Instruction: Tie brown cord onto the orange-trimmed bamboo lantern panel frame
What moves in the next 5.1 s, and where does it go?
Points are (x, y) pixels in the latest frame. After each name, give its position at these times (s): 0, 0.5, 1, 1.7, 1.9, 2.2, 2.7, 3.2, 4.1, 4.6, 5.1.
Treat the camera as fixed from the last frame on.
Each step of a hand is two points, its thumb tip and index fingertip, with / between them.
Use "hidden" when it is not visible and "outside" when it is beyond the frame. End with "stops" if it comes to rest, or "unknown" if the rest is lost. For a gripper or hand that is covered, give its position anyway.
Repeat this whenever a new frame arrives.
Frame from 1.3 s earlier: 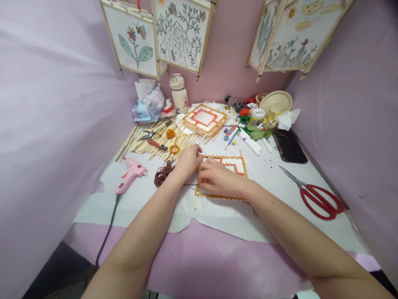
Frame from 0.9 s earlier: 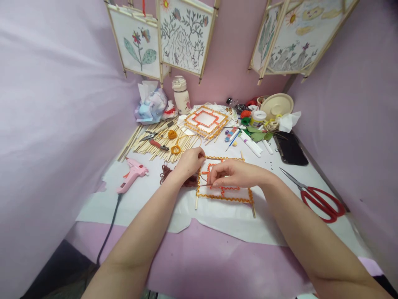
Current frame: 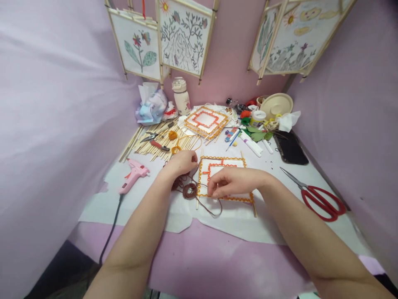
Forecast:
left hand: (196, 164)/(196, 164) (195, 168)/(195, 171) (199, 165)/(201, 167) (200, 161)/(205, 161) (199, 159)/(205, 158) (199, 159)/(205, 160) (202, 164)/(205, 161) (202, 161)/(205, 159) (201, 164)/(205, 169) (212, 162)/(209, 165) (204, 162)/(205, 165)
right hand: (215, 199)/(212, 201) (205, 184)/(206, 187) (212, 189)/(213, 194) (209, 190)/(211, 196) (209, 190)/(212, 195) (210, 189)/(212, 194) (215, 178)/(218, 183) (218, 160)/(218, 164) (217, 155)/(216, 158) stops

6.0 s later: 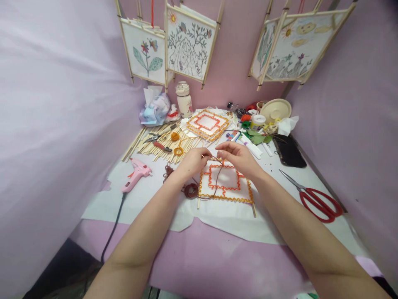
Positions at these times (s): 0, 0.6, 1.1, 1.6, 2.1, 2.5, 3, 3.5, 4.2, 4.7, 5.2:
brown cord bundle: (190, 189) (190, 188) (186, 186) (190, 189) (177, 177) stops
left hand: (208, 158)/(213, 158) (216, 154)/(221, 155) (194, 171)/(200, 168) (215, 158)/(216, 155) (216, 160)/(219, 159) (221, 157)/(221, 160) (221, 155)/(221, 161) (223, 159)/(222, 163) (217, 153)/(222, 157) (223, 158)/(221, 163) (216, 165)/(216, 167)
right hand: (218, 152)/(216, 150) (217, 160)/(213, 159) (219, 157)/(216, 156) (218, 158)/(219, 154) (219, 155)/(220, 151) (220, 152)/(222, 148) (220, 150)/(223, 147) (220, 151)/(222, 148) (220, 150)/(223, 147) (228, 156)/(225, 152) (236, 169)/(229, 165)

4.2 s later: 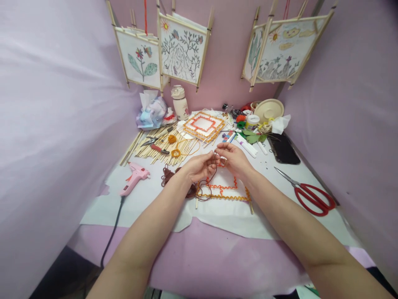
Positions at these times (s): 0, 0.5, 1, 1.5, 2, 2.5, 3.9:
left hand: (213, 153)/(218, 158) (219, 158)/(217, 163) (213, 165)/(213, 167) (215, 167)/(214, 171) (215, 167)/(215, 170) (215, 168)/(215, 171) (218, 169)/(222, 170)
right hand: (216, 150)/(218, 147) (223, 156)/(221, 152) (232, 168)/(226, 165) (229, 168)/(228, 171) (232, 167)/(230, 168) (231, 169)/(229, 170) (232, 170)/(230, 172)

